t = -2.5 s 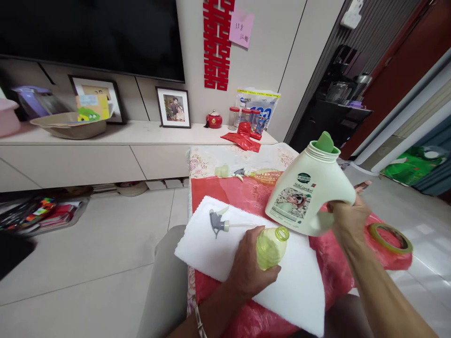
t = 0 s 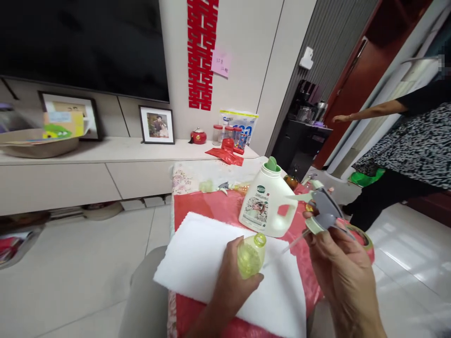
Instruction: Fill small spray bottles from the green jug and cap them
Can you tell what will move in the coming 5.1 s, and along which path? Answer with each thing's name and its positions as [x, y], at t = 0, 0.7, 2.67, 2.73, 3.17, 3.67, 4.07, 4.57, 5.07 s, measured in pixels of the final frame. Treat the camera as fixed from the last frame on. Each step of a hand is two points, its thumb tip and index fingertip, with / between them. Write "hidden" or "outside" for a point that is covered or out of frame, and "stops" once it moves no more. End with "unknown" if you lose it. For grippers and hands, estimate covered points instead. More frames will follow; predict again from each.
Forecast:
grey trigger spray head with pale green nozzle: [322, 209] [282, 210] [267, 232] [267, 232] [271, 235] [272, 237] [270, 244] [264, 237] [261, 232]
right hand: [320, 228]/[323, 217] [276, 229]/[277, 210] [259, 245]/[256, 235] [261, 245]/[256, 234] [264, 249]/[261, 232] [268, 249]/[256, 234] [260, 251]/[257, 234] [266, 250]/[258, 230] [266, 253]/[262, 225]

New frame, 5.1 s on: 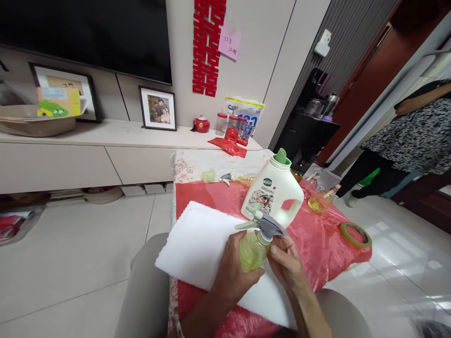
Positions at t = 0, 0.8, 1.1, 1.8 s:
grey trigger spray head with pale green nozzle: [267, 226] [269, 228] [270, 228] [276, 226]
right hand: [271, 247]/[267, 219] [268, 244]/[276, 208] [263, 242]/[283, 208] [275, 272]/[265, 233]

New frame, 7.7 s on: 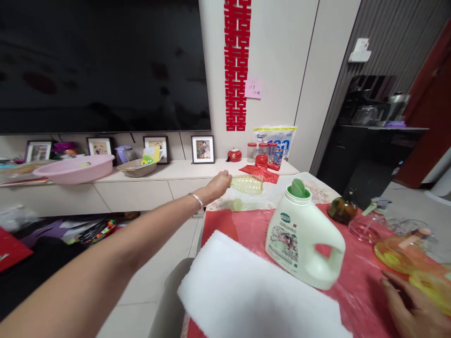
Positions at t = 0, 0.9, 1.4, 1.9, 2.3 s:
ribbed pale yellow spray bottle: [247, 185] [252, 293] [250, 291] [229, 318] outside
left hand: [236, 188]/[234, 182] [239, 265]/[239, 238] [253, 335]/[259, 289] outside/[226, 300] outside
right hand: [384, 286]/[386, 282] [400, 288]/[400, 280] [404, 289]/[404, 279] [398, 286]/[401, 276] [398, 285]/[404, 275]

